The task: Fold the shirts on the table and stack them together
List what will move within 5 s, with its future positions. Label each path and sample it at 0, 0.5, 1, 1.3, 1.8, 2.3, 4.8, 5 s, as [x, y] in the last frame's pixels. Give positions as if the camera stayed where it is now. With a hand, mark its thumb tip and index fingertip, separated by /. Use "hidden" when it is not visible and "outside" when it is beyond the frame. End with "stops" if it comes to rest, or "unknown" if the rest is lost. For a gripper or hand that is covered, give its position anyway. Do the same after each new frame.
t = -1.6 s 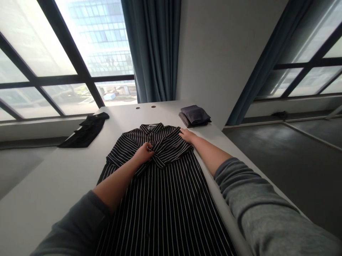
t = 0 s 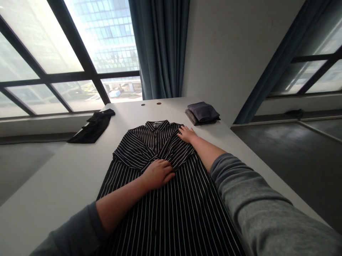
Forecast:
black shirt with white stripes: [161, 185] [161, 185] [161, 185] [161, 185] [156, 184] [153, 186] [160, 191] [161, 191]
left hand: [174, 174]/[173, 170] [166, 168]/[165, 156] [158, 172]/[157, 158] [111, 196]/[111, 184] [93, 216]/[93, 216] [95, 223]/[92, 223] [148, 223]/[144, 228] [138, 218]/[140, 205]
right hand: [177, 133]/[179, 128] [177, 133]/[179, 127] [177, 132]/[179, 127] [166, 132]/[167, 130] [122, 147]/[118, 147] [120, 146]/[121, 148] [156, 138]/[152, 138] [148, 139]/[148, 135]

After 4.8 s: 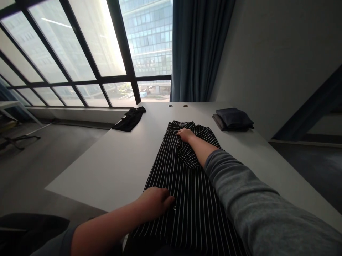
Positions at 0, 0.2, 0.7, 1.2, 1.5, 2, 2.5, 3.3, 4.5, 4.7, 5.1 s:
black shirt with white stripes: [182, 179] [183, 179] [182, 172] [182, 172] [182, 172] [182, 172] [182, 172] [186, 172] [185, 166] [185, 166] [181, 166]
left hand: [172, 197]/[167, 202] [163, 193]/[165, 185] [161, 201]/[164, 181] [164, 193]/[168, 178] [165, 198]/[169, 180] [167, 203]/[173, 183] [166, 210]/[176, 192] [215, 217]/[220, 211] [231, 213]/[227, 210] [223, 211]/[218, 209] [194, 206]/[188, 206]
right hand: [181, 136]/[177, 135] [174, 136]/[174, 132] [171, 139]/[172, 133] [171, 136]/[172, 130] [171, 135]/[172, 129] [163, 147]/[160, 140] [163, 145]/[161, 139] [212, 136]/[209, 135] [203, 125]/[202, 124] [201, 124]/[200, 122] [189, 123]/[187, 122]

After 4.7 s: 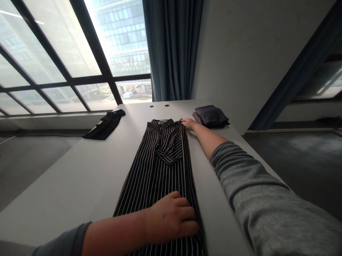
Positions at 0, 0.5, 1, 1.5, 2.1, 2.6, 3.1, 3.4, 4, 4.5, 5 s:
black shirt with white stripes: [163, 174] [159, 175] [158, 174] [160, 173] [160, 174] [160, 174] [160, 174] [160, 175] [160, 174] [159, 176] [158, 179]
left hand: [195, 229]/[191, 227] [163, 229]/[156, 231] [152, 236]/[144, 237] [154, 210]/[159, 202] [155, 223]/[166, 197] [130, 205]/[134, 206] [98, 239]/[108, 250] [107, 239]/[110, 244] [105, 238]/[118, 241] [107, 230]/[121, 228] [97, 250]/[117, 245]
right hand: [180, 124]/[179, 123] [168, 125]/[166, 123] [161, 132]/[162, 128] [163, 128]/[164, 124] [166, 130]/[168, 126] [171, 156]/[166, 154] [187, 253]/[168, 254] outside [184, 245]/[170, 247] outside/[169, 252] outside

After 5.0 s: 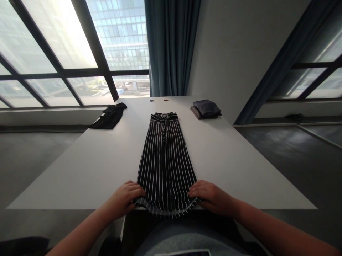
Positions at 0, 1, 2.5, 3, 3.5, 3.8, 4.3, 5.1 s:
black shirt with white stripes: [166, 160] [166, 146] [167, 148] [171, 158] [171, 159] stops
left hand: [130, 204]/[146, 199] [146, 146]/[146, 146] [154, 174]/[156, 174] [157, 180]/[162, 173] [151, 154]/[156, 149] [150, 132]/[150, 130] [155, 123]/[153, 124] [157, 119]/[154, 120]
right hand: [197, 202]/[188, 199] [187, 144]/[184, 146] [191, 171]/[189, 175] [195, 181]/[186, 173] [190, 158]/[185, 151] [186, 130]/[185, 129] [178, 122]/[178, 123] [177, 120]/[179, 118]

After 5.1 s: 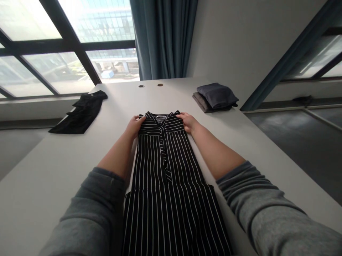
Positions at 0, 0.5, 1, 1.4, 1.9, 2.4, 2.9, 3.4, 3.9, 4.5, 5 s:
black shirt with white stripes: [168, 181] [169, 181] [169, 184] [170, 198] [169, 193] [169, 192] [169, 192] [170, 190] [170, 193] [172, 207] [174, 230]
left hand: [147, 117]/[143, 117] [149, 119]/[147, 114] [143, 124]/[141, 116] [139, 149]/[142, 146] [139, 165]/[147, 165] [158, 161]/[157, 146] [141, 147]/[138, 139] [144, 149]/[138, 135] [140, 141]/[139, 139] [131, 157]/[132, 147] [117, 248]/[135, 247]
right hand: [176, 116]/[178, 114] [176, 115]/[176, 110] [181, 117]/[183, 107] [188, 143]/[183, 139] [196, 160]/[181, 160] [174, 164]/[171, 147] [181, 151]/[185, 137] [184, 141]/[184, 137] [185, 143]/[182, 131] [196, 153]/[202, 147] [230, 235]/[214, 247]

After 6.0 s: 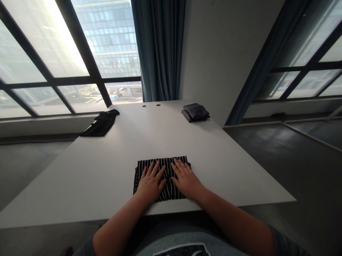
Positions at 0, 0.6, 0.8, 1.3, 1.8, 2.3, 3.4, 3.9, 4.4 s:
black shirt with white stripes: [165, 178] [165, 178] [165, 178] [165, 178] [165, 180] [164, 178] [170, 134] [185, 119] [196, 109]
left hand: [164, 179]/[165, 166] [161, 183]/[162, 169] [155, 184]/[152, 168] [143, 178]/[136, 166] [144, 172]/[137, 157] [143, 172]/[140, 161] [142, 170]/[141, 166] stops
right hand: [172, 177]/[171, 164] [172, 178]/[173, 164] [176, 176]/[176, 163] [183, 172]/[190, 161] [183, 170]/[182, 159] [180, 167]/[174, 158] [181, 125]/[170, 118] unknown

